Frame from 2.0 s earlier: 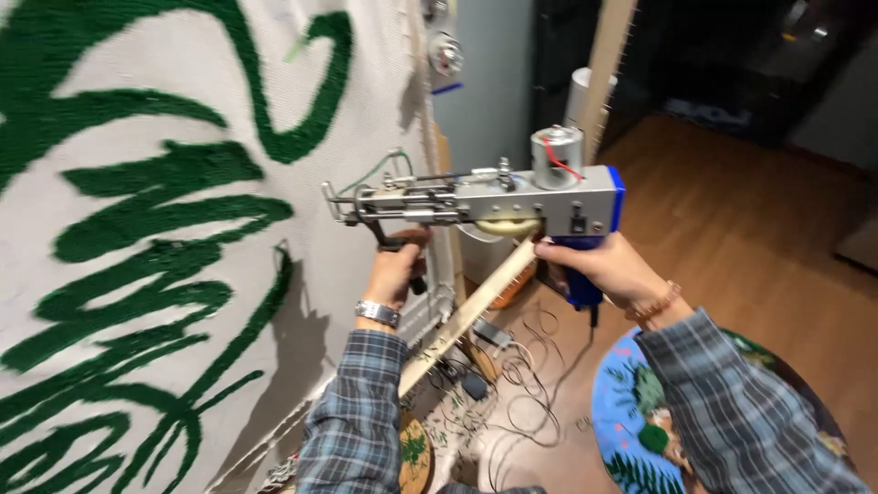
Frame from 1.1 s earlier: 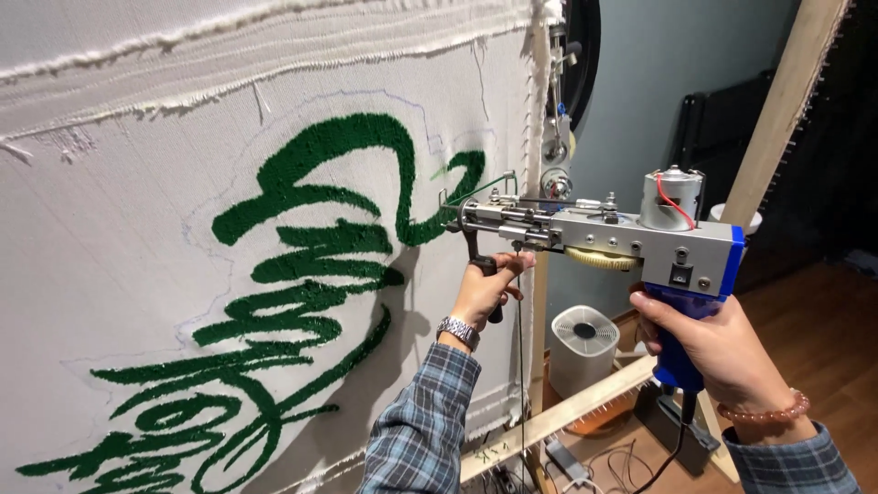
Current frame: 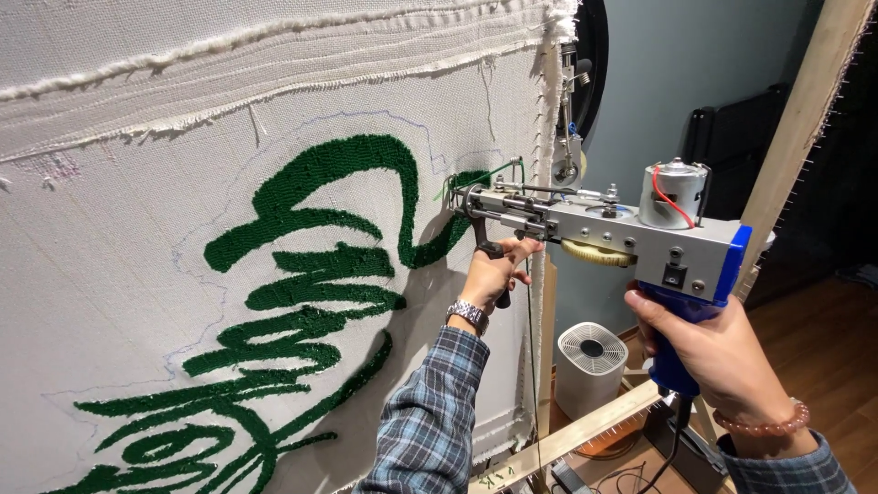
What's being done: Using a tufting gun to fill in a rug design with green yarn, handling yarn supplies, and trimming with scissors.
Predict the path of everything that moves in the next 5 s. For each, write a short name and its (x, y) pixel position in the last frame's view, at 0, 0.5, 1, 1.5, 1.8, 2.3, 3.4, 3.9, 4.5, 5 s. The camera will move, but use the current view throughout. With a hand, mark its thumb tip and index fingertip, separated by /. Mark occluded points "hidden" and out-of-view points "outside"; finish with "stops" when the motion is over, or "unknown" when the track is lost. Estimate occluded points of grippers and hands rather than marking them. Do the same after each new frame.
silver and blue tufting gun: (631, 240) (582, 242) (587, 243) (647, 246) (673, 252) (646, 250) (584, 242) (592, 238) (673, 242) (651, 249)
left hand: (534, 240)/(537, 252) (509, 236)/(506, 241) (506, 230)/(507, 233) (544, 254)/(551, 254) (559, 260)/(565, 262) (548, 267)/(555, 261) (502, 235)/(492, 248) (510, 230)/(500, 236) (558, 262)/(565, 262) (549, 268)/(557, 265)
right hand: (631, 298)/(633, 299) (572, 301)/(573, 310) (569, 291)/(581, 317) (642, 309)/(648, 306) (669, 318)/(672, 305) (644, 318)/(647, 315) (567, 290)/(575, 312) (575, 289)/(586, 310) (668, 311)/(667, 304) (650, 317)/(653, 303)

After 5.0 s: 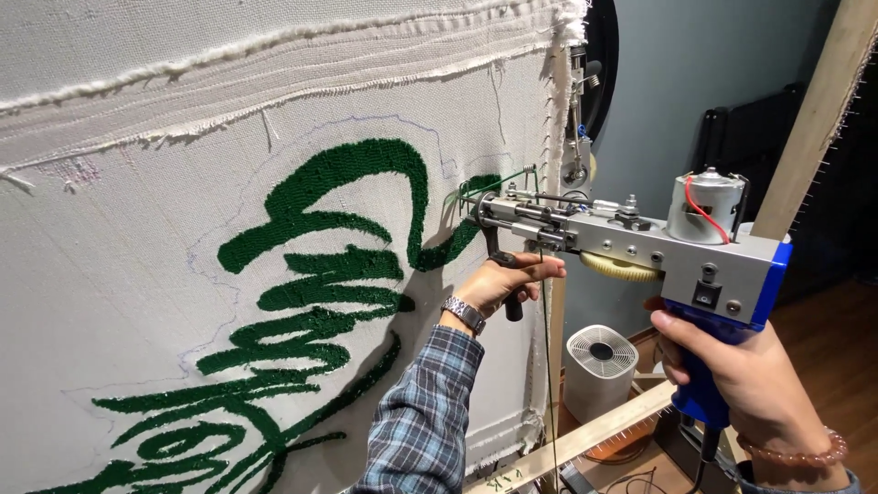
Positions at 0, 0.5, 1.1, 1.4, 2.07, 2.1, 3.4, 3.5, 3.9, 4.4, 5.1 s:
silver and blue tufting gun: (656, 251) (632, 246) (585, 240) (596, 244) (681, 245) (678, 245) (584, 251) (582, 252) (597, 243) (671, 244) (641, 247)
left hand: (553, 270)/(562, 266) (546, 256)/(552, 256) (508, 232)/(506, 239) (516, 232)/(515, 233) (562, 264)/(571, 260) (561, 265)/(571, 259) (511, 239)/(493, 237) (512, 238)/(508, 234) (512, 232)/(504, 239) (559, 257)/(567, 255) (545, 269)/(554, 259)
right hand: (653, 319)/(657, 305) (628, 308)/(634, 292) (571, 291)/(580, 308) (580, 289)/(587, 308) (672, 311)/(678, 297) (672, 313)/(677, 299) (576, 306)/(579, 295) (574, 303)/(577, 293) (581, 300)/(581, 303) (666, 310)/(672, 309) (636, 314)/(636, 306)

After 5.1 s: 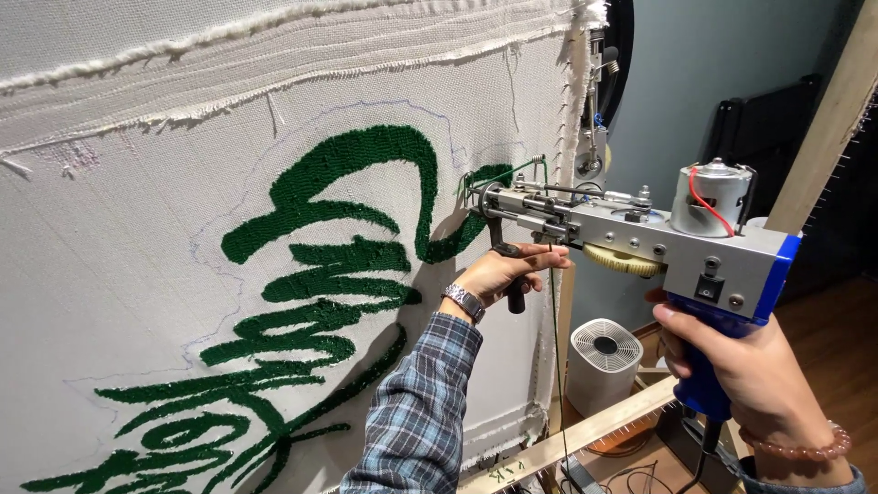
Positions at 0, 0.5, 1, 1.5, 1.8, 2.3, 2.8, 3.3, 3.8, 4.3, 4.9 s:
silver and blue tufting gun: (661, 243) (612, 242) (601, 237) (660, 233) (698, 244) (668, 242) (618, 238) (594, 241) (654, 238) (697, 252) (660, 244)
left hand: (557, 264)/(567, 254) (530, 237)/(538, 239) (518, 222)/(522, 228) (550, 243)/(562, 241) (575, 266)/(582, 264) (560, 270)/(571, 258) (538, 241)/(535, 240) (518, 229)/(515, 228) (546, 241)/(561, 243) (577, 268)/(586, 262) (559, 257)/(569, 251)
right hand: (656, 313)/(655, 305) (606, 300)/(606, 297) (589, 285)/(599, 304) (657, 303)/(660, 282) (693, 314)/(695, 302) (664, 311)/(667, 299) (614, 298)/(616, 299) (594, 299)/(595, 283) (652, 307)/(654, 297) (696, 322)/(699, 316) (659, 311)/(659, 302)

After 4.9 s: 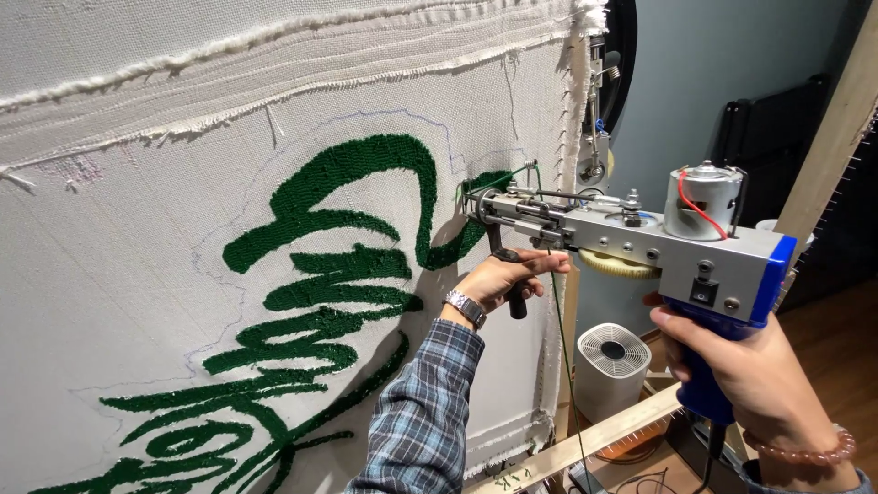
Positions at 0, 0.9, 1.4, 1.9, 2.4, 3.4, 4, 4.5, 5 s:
silver and blue tufting gun: (656, 250) (608, 249) (686, 257) (664, 262) (638, 256) (624, 245) (677, 276) (668, 285) (637, 277)
left hand: (555, 263)/(567, 257) (520, 233)/(514, 236) (567, 269)/(574, 267) (559, 283)/(571, 269) (550, 259)/(555, 255) (535, 245)/(541, 246) (556, 285)/(565, 283) (544, 296)/(556, 288) (521, 286)/(538, 277)
right hand: (654, 318)/(656, 309) (594, 303)/(595, 311) (678, 326)/(683, 312) (661, 328)/(659, 317) (635, 319)/(634, 316) (616, 303)/(617, 304) (670, 346)/(675, 339) (656, 354)/(668, 353) (618, 340)/(630, 357)

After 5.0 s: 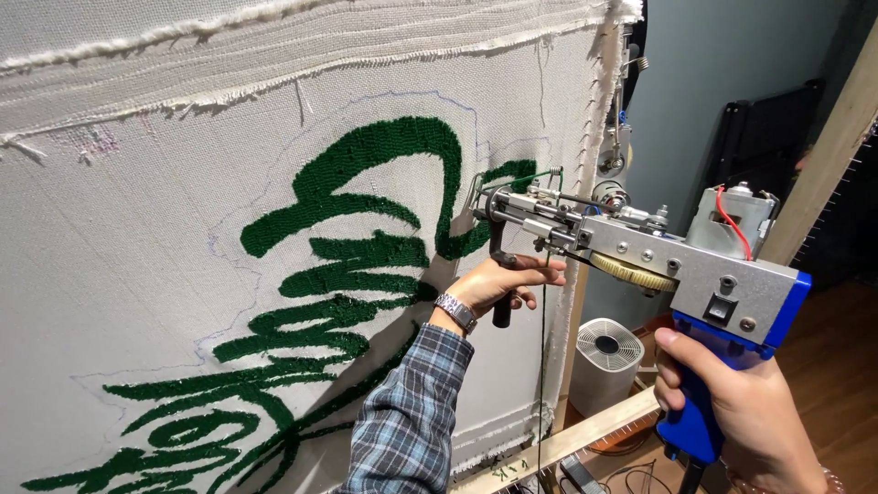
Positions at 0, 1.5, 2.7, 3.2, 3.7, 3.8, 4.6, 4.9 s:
silver and blue tufting gun: (675, 268) (611, 255) (717, 295) (765, 313) (722, 311) (711, 306) (673, 286) (643, 272)
left hand: (550, 277)/(564, 268) (478, 240)/(461, 246) (590, 278)/(577, 246) (632, 291)/(634, 299) (584, 307)/(589, 312) (574, 307)/(579, 311) (548, 280)/(561, 285) (534, 265)/(543, 271)
right hand: (658, 331)/(669, 349) (567, 323)/(562, 314) (684, 384)/(658, 357) (727, 407)/(696, 373) (699, 407)/(667, 373) (685, 402)/(653, 371) (641, 371)/(619, 347) (603, 348)/(585, 327)

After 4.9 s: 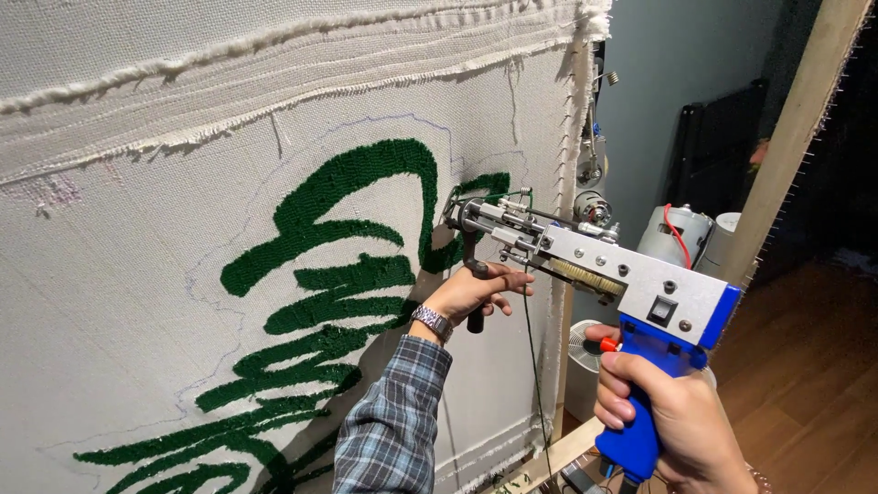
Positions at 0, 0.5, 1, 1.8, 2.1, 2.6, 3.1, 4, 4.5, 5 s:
silver and blue tufting gun: (631, 277) (605, 277) (620, 261) (716, 282) (736, 288) (746, 295) (756, 299) (753, 307) (751, 307) (695, 294)
left hand: (523, 278)/(531, 282) (506, 266)/(514, 270) (516, 257)/(524, 258) (580, 275)/(588, 279) (583, 285)/(590, 272) (462, 214)/(453, 215) (469, 242)/(468, 245) (487, 225)/(462, 225) (500, 270)/(499, 269) (576, 292)/(575, 276)
right hand: (601, 357)/(581, 337) (570, 347)/(559, 336) (589, 339)/(576, 324) (698, 372)/(663, 344) (719, 380)/(681, 352) (734, 385)/(694, 353) (744, 387)/(705, 362) (753, 400)/(710, 373) (750, 401)/(709, 371) (699, 384)/(668, 368)

